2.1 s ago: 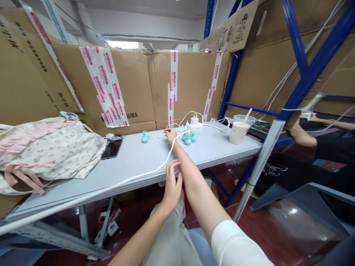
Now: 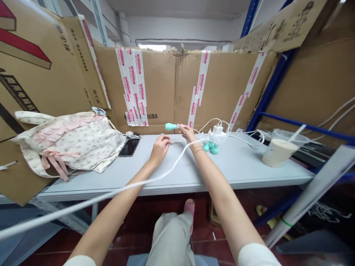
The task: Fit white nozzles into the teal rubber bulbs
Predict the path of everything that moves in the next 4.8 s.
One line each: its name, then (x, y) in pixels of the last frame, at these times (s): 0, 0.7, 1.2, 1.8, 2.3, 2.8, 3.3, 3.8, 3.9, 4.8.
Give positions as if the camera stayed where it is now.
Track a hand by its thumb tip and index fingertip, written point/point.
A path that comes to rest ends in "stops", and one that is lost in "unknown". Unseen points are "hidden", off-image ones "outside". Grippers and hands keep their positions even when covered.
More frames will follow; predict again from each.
teal rubber bulb with white nozzle: (171, 126) (169, 136) (168, 137) (167, 137) (167, 136) (163, 133) (165, 134) (167, 137) (168, 136) (165, 134)
left hand: (171, 145)/(175, 146) (171, 138)/(167, 137) (171, 136)/(168, 136) (172, 134)/(169, 135) (171, 134)/(171, 132) (168, 133)/(166, 132) (169, 133)/(167, 133) (170, 137)/(169, 137) (171, 137)/(169, 136) (171, 134)/(169, 133)
right hand: (180, 125)/(180, 126) (173, 133)/(172, 132) (173, 132)/(173, 131) (174, 132)/(173, 129) (173, 130)/(173, 135) (169, 134)/(170, 134) (170, 134)/(170, 134) (169, 138)/(171, 138) (169, 138)/(171, 138) (171, 134)/(171, 133)

